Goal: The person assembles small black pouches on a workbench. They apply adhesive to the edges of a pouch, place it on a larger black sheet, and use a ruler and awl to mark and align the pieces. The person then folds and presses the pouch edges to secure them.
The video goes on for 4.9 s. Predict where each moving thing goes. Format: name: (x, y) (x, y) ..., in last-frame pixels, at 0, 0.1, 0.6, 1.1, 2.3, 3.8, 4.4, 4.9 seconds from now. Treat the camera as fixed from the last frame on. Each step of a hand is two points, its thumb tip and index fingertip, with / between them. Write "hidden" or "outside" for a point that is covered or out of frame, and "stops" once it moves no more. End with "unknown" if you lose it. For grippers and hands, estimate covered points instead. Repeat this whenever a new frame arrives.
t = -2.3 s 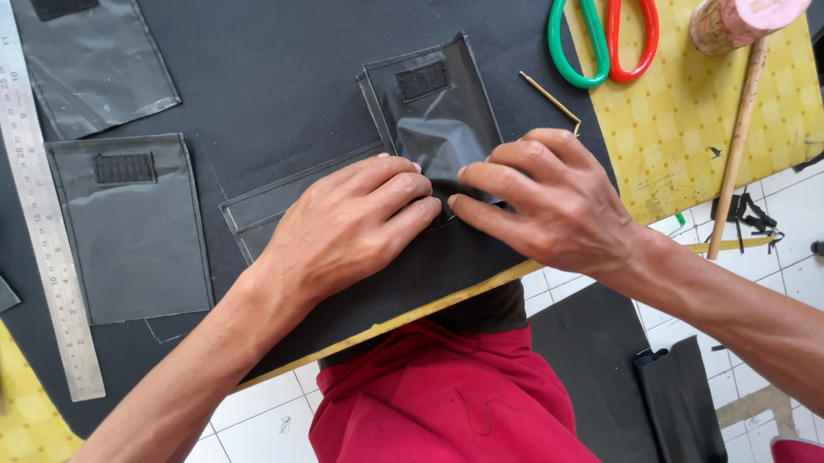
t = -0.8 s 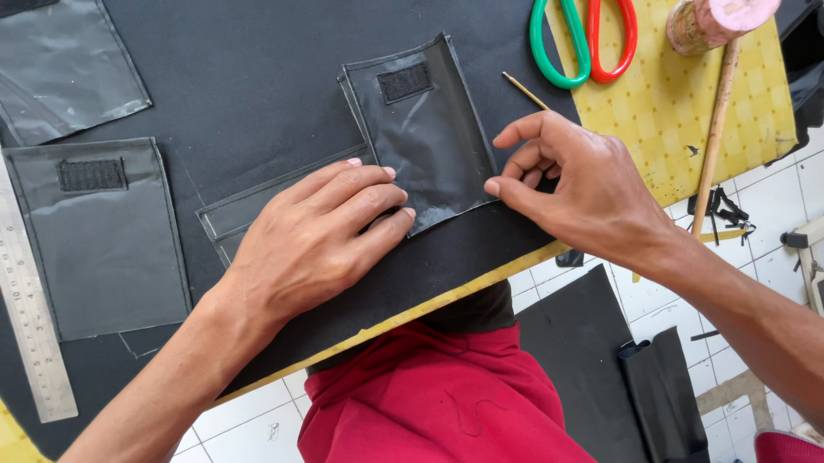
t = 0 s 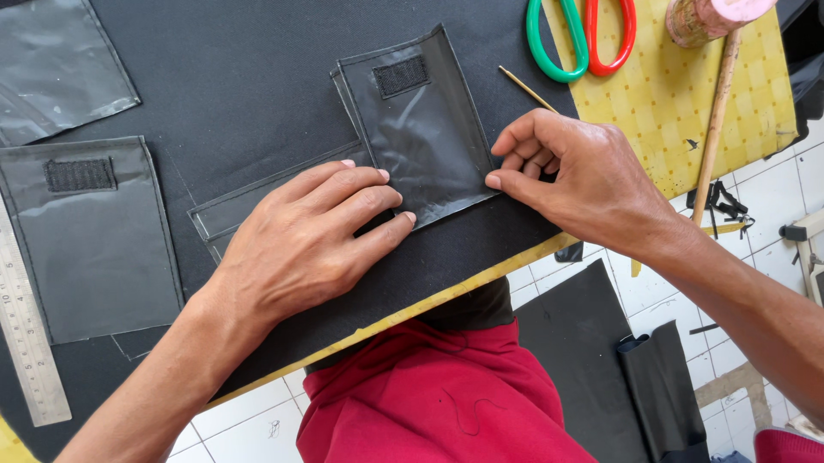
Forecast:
left hand: (389, 217)/(403, 218) (390, 218)/(403, 219) (393, 220)/(406, 218) (393, 216)/(410, 215) (416, 225)/(420, 212) (487, 153)/(508, 163) (489, 150)/(508, 155) (363, 187)/(390, 186)
right hand: (491, 179)/(500, 159) (491, 179)/(500, 160) (489, 182)/(500, 162) (491, 182)/(497, 160) (530, 168)/(511, 163) (556, 143)/(549, 138) (554, 144)/(547, 138) (543, 146)/(539, 143)

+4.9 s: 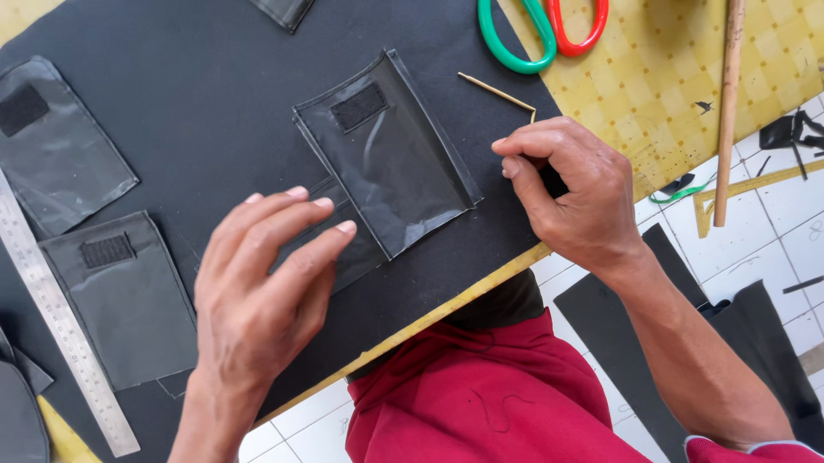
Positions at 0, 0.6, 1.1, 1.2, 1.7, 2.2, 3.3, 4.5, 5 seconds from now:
black pouch with velcro patch and folded side edges: (388, 154) (388, 154) (388, 154) (388, 154) (388, 154) (388, 154) (380, 158) (359, 172) (355, 175)
left hand: (324, 233)/(347, 229) (320, 234)/(341, 232) (360, 227)/(382, 225) (372, 226)/(383, 222) (372, 233)/(361, 224) (359, 243)/(345, 247) (358, 268)/(363, 264) (346, 278)/(367, 267) (334, 255)/(342, 259)
right hand: (509, 153)/(501, 152) (509, 157)/(499, 156) (504, 156)/(497, 158) (504, 156)/(497, 158) (502, 156)/(497, 157) (425, 231)/(427, 211) (418, 221)/(423, 222) (397, 244)/(394, 249) (438, 204)/(416, 221)

